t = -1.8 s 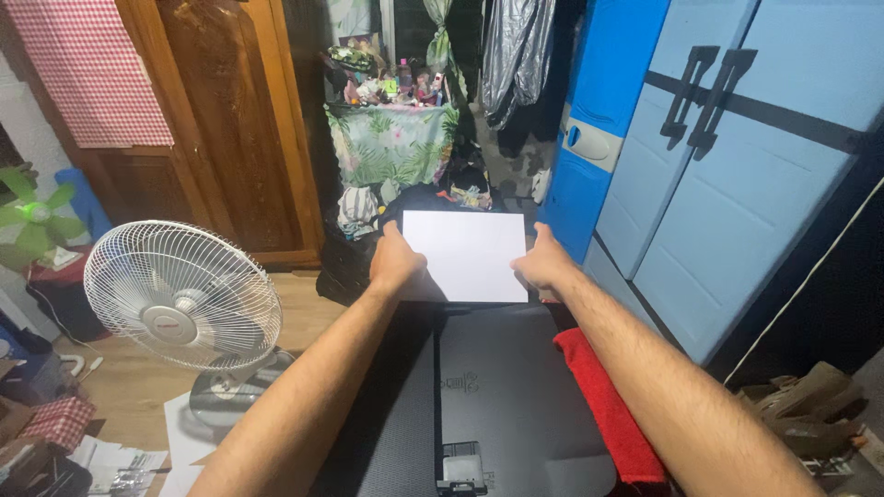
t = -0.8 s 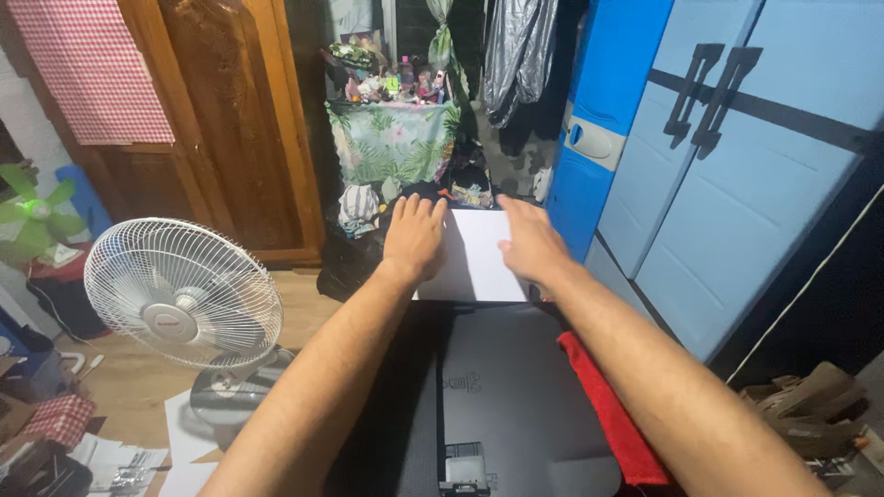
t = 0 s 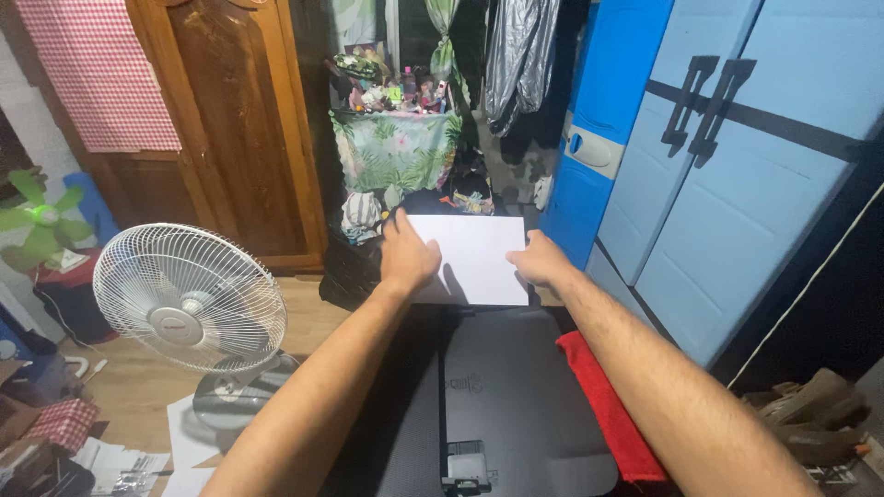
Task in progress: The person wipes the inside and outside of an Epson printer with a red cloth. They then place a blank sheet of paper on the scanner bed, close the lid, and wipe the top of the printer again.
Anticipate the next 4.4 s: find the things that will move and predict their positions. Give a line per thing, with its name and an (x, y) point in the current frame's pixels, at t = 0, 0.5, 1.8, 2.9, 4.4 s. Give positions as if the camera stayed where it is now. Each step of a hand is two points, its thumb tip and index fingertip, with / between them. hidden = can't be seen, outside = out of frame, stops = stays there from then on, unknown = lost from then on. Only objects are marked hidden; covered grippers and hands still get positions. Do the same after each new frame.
red cloth: (610, 407) (610, 407) (610, 357) (460, 362) (522, 300)
left hand: (432, 241)/(396, 209) (438, 265)/(403, 251) (511, 491)/(506, 456) (434, 479)/(414, 437) (441, 391)/(420, 355)
right hand: (511, 254)/(533, 233) (514, 272)/(534, 254) (609, 377)/(599, 310) (514, 407)/(453, 371) (514, 340)/(483, 314)

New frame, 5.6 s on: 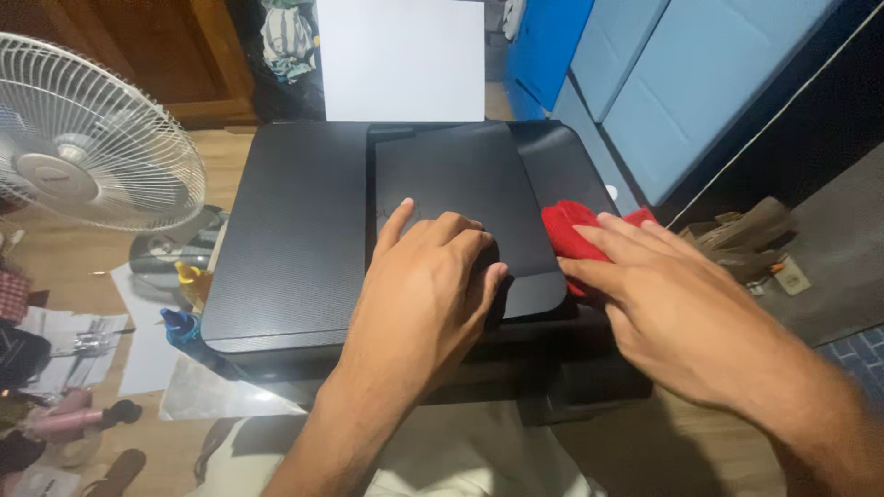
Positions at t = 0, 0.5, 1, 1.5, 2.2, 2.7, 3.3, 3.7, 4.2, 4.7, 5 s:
red cloth: (587, 242) (547, 149) (553, 185) (597, 216) (439, 237) (468, 207) (462, 217) (471, 198) (464, 217) stops
left hand: (498, 266)/(485, 250) (496, 276)/(486, 252) (498, 279)/(486, 258) (491, 281)/(475, 237) (380, 353)/(352, 277) (361, 362)/(358, 299) (380, 356)/(364, 297) (393, 357)/(372, 301) (417, 357)/(387, 304) (420, 357)/(391, 307) (391, 316)/(387, 307)
right hand: (608, 295)/(556, 251) (560, 202)/(522, 165) (585, 226)/(547, 201) (654, 261)/(597, 232) (471, 292)/(404, 264) (486, 264)/(427, 223) (409, 315)/(412, 267) (446, 259)/(427, 234) (442, 274)/(411, 238) stops

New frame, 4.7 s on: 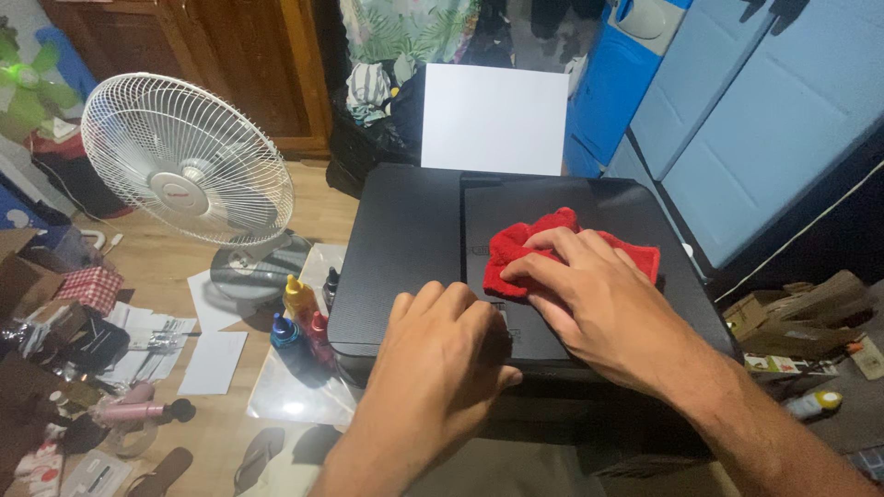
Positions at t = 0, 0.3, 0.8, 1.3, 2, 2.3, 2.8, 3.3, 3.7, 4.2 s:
red cloth: (562, 254) (564, 253) (566, 251) (565, 251) (567, 262) (574, 274) (569, 288) (541, 245) (503, 252) (613, 324)
left hand: (519, 384)/(494, 335) (492, 342)/(487, 334) (490, 341)/(492, 334) (520, 380)/(484, 346) (521, 382)/(498, 341) (519, 379)/(497, 341) (515, 377)/(493, 340) (485, 323)/(471, 316) (458, 316)/(465, 314) (458, 315)/(467, 312)
right hand: (535, 303)/(509, 272) (533, 303)/(510, 270) (538, 300)/(512, 271) (536, 297)/(514, 273) (534, 330)/(502, 305) (535, 318)/(506, 301) (535, 308)/(539, 291) (515, 310)/(496, 300) (521, 313)/(477, 304) (491, 303)/(503, 303)

